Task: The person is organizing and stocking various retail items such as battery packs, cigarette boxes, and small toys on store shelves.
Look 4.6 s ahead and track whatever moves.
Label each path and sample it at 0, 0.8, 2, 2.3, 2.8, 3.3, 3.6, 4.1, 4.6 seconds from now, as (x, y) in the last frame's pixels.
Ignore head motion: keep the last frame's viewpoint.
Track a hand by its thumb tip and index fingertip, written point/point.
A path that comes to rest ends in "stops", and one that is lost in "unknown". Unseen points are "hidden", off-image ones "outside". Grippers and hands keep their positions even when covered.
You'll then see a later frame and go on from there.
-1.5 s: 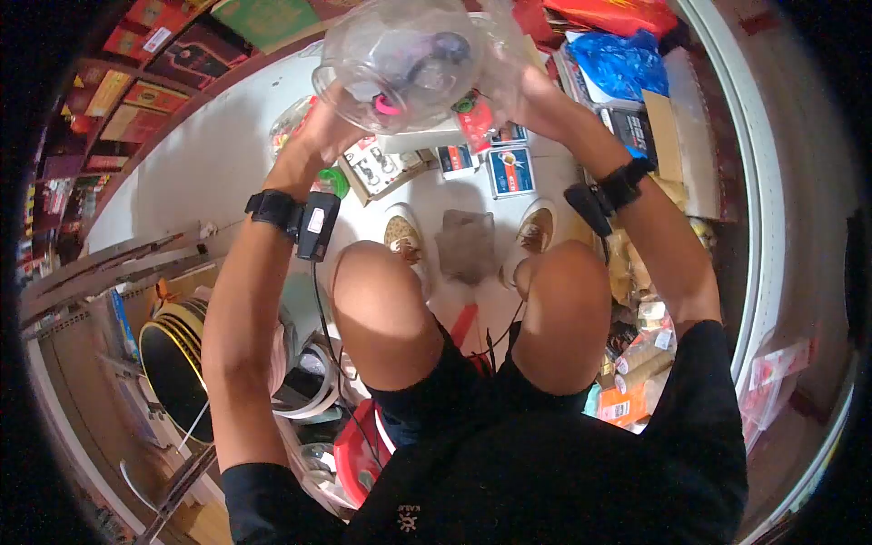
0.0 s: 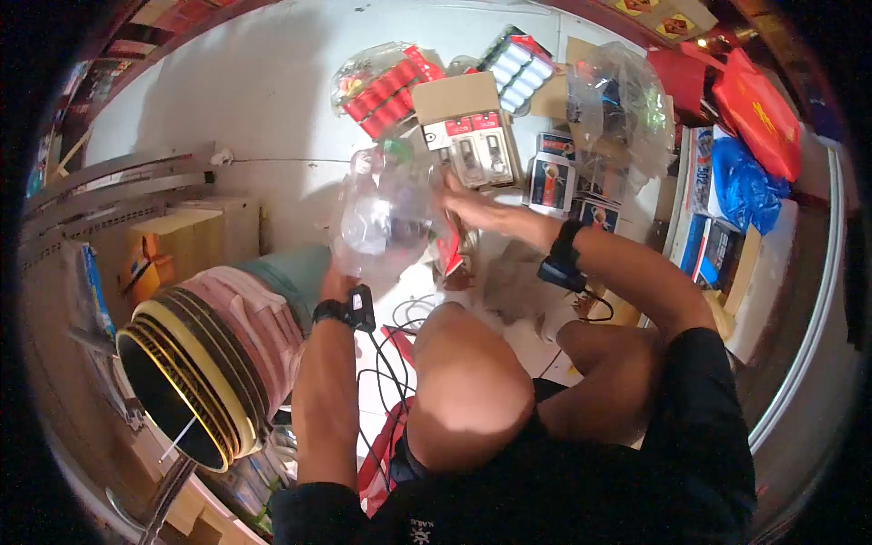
clear plastic jar with small items: (388, 215) (362, 231) (373, 234) stops
clear tray with pink strawberry cartons: hidden hidden (722, 505) (722, 505) (722, 505) (731, 508) (728, 513) (727, 501) (731, 490)
clear bin of red-and-white candies: hidden hidden outside outside outside outside outside outside (701, 540)
left hand: (345, 248)/(353, 244) (330, 233)/(345, 226) (317, 268)/(336, 266) (406, 261)/(417, 258) (768, 493)/(768, 474) (725, 509)/(720, 494) (722, 522)/(716, 499) (711, 535)/(725, 511) (710, 528)/(734, 492)
right hand: (427, 188)/(434, 171) (385, 203)/(386, 184) (640, 225)/(643, 210) (745, 271)/(741, 252) (747, 505)/(757, 505) (715, 524)/(729, 523) (699, 532)/(717, 538) outside outside

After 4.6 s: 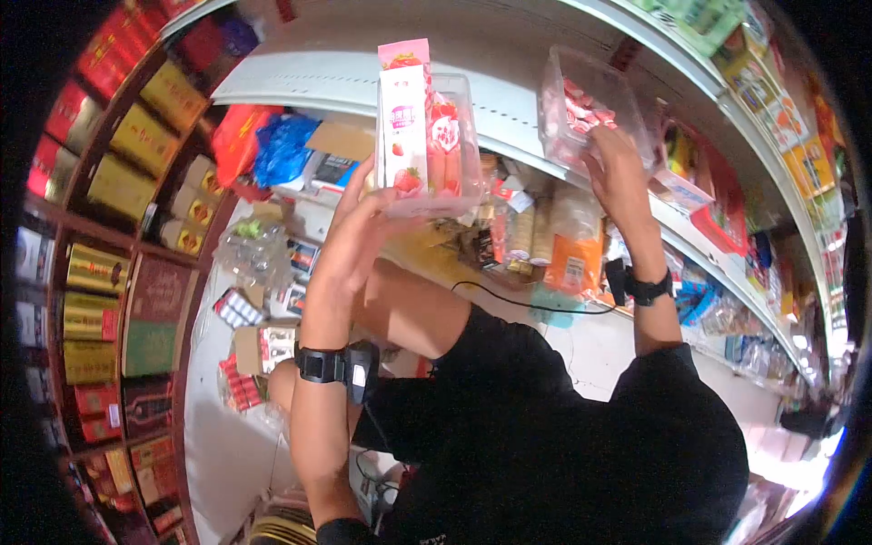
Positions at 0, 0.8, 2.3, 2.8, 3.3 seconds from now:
clear tray with pink strawberry cartons: (425, 139) (202, 347) (264, 349) stops
clear bin of red-and-white candies: (589, 112) (253, 218) (280, 303) stops
gray cleaning cloth: (372, 323) (372, 323) (372, 323) (361, 325) (261, 222)
left hand: (388, 193)/(382, 160) (206, 388)/(204, 366) (278, 373)/(277, 373) (253, 386)/(255, 377) (196, 347)/(198, 333)
right hand: (590, 159)/(596, 143) (288, 250)/(276, 248) (323, 311)/(315, 310) (355, 323)/(347, 321) (260, 209)/(260, 205)

